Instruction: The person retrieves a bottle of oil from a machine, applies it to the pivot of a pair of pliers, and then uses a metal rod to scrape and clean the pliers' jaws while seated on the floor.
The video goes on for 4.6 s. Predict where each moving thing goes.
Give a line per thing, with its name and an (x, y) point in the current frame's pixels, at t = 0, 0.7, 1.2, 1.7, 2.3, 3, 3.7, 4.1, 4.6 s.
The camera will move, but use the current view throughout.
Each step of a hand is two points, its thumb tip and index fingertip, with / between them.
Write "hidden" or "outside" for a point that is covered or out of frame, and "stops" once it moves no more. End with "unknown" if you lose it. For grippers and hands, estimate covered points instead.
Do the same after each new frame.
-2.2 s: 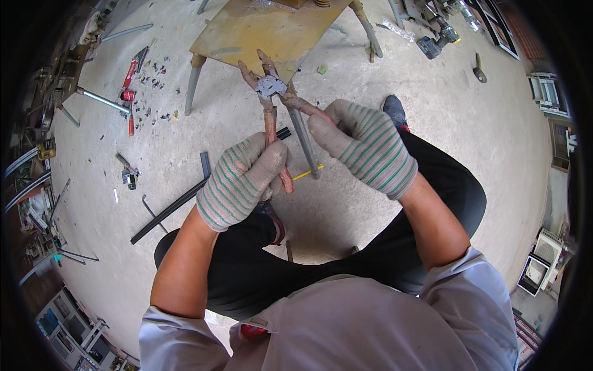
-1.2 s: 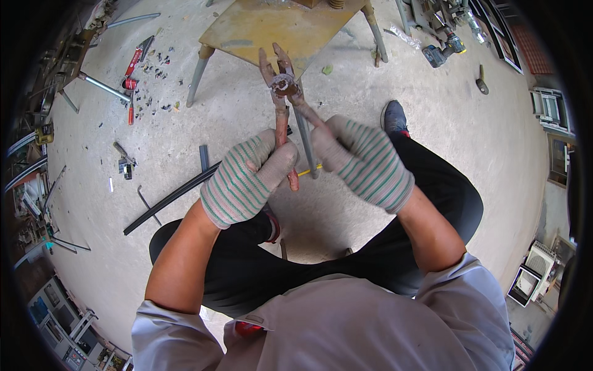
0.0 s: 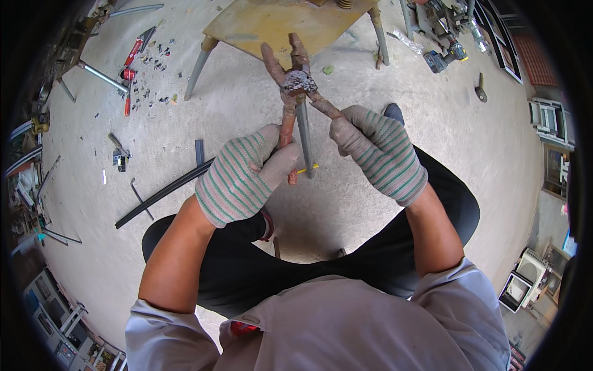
rusty pliers with red handles: (298, 89) (291, 88) (285, 99) (292, 90) (297, 96) (297, 97) (297, 99) (295, 98) (319, 98)
left hand: (294, 148)/(286, 158) (299, 146)/(292, 163) (294, 155)/(289, 170) (300, 148)/(290, 161) (286, 153)/(275, 162) (289, 153)/(278, 164) (294, 155)/(282, 166) (290, 153)/(276, 165) (309, 161)/(298, 164)
right hand: (335, 124)/(337, 140) (322, 130)/(322, 150) (316, 138)/(321, 156) (313, 142)/(310, 158) (324, 146)/(326, 158) (317, 148)/(318, 161) (312, 153)/(311, 163) (326, 146)/(333, 156) (325, 142)/(309, 143)

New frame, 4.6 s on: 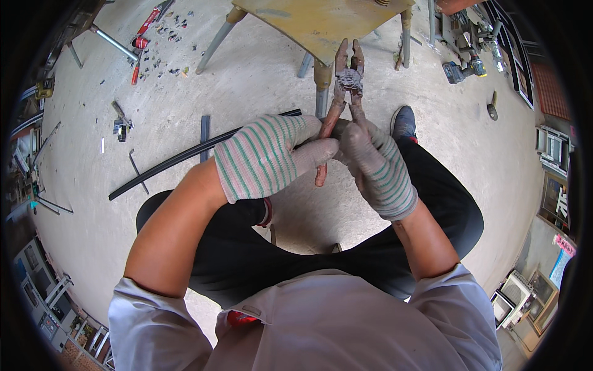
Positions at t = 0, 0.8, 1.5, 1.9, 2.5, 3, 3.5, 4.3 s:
rusty pliers with red handles: (348, 86) (314, 163) (301, 146) (315, 136) (335, 127) (365, 112) (372, 96) (374, 95)
long curved black profile strip: (201, 147) (204, 145) (186, 125) (156, 122) (192, 94) (218, 72) (229, 79) (235, 84)
left hand: (330, 149)/(315, 151) (243, 137)/(237, 128) (200, 120)/(195, 114) (165, 126)/(161, 116) (216, 95)/(204, 89) (243, 80)/(218, 74) (256, 84)/(230, 74) (261, 91)/(239, 70)
right hand: (349, 131)/(330, 131) (320, 182)/(317, 186) (315, 187)/(314, 182) (328, 188)/(324, 174) (346, 186)/(343, 174) (370, 165)/(372, 159) (381, 146)/(380, 124) (385, 142)/(387, 113)

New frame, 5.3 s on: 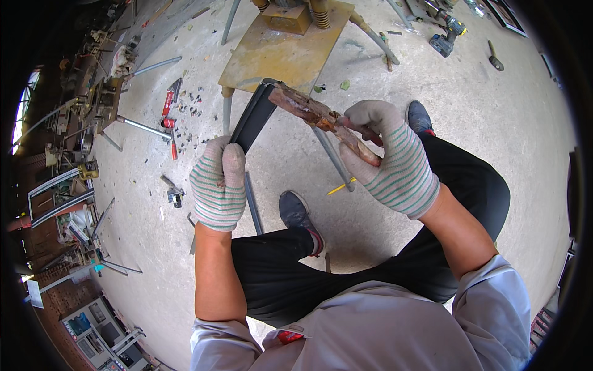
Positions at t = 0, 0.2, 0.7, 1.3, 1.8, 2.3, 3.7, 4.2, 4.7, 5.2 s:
rusty pliers with red handles: (324, 121) (325, 122) (324, 125) (324, 125) (318, 121) (321, 121) (322, 126) (363, 107) (379, 122) (371, 134)
long curved black profile strip: (241, 139) (240, 143) (239, 147) (237, 148) (238, 137) (246, 131) (240, 133) (254, 138) (255, 158) (254, 169)
left hand: (233, 147)/(230, 140) (232, 149)/(231, 144) (226, 151)/(234, 158) (223, 151)/(233, 167) (228, 140)/(236, 154) (235, 130)/(243, 149) (226, 119)/(244, 150) (241, 127)/(251, 162) (256, 136)/(251, 170) (260, 144)/(249, 181)
right hand: (347, 144)/(350, 116) (352, 149)/(345, 115) (354, 154)/(343, 126) (358, 149)/(342, 124) (362, 162)/(341, 119) (352, 164)/(353, 144) (350, 173)/(344, 144) (396, 149)/(380, 138) (415, 146)/(401, 143) (403, 154)/(394, 151)

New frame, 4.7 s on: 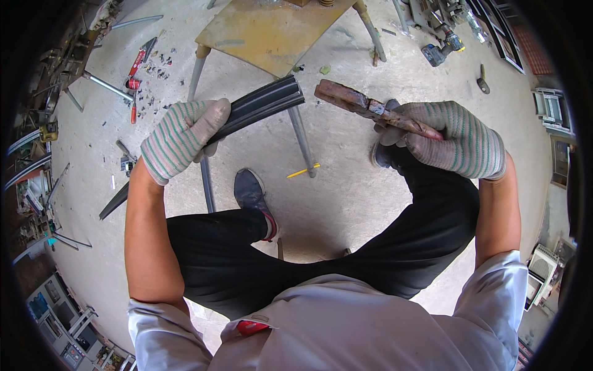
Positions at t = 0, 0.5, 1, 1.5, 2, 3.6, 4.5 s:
rusty pliers with red handles: (372, 109) (358, 120) (349, 124) (346, 126) (348, 133) (355, 111) (341, 116)
long curved black profile strip: (221, 125) (217, 138) (220, 145) (221, 151) (221, 158) (209, 156) (211, 148)
left hand: (227, 99)/(214, 140) (229, 110)/(210, 152) (234, 119)/(216, 156) (236, 124)/(222, 158) (237, 131)/(218, 167) (218, 129)/(203, 172) (218, 120)/(203, 161)
right hand: (407, 142)/(391, 135) (391, 147)/(379, 142) (387, 147)/(373, 143) (382, 144)/(372, 146) (379, 147)/(383, 153) (378, 122)/(376, 140) (366, 134)/(362, 144)

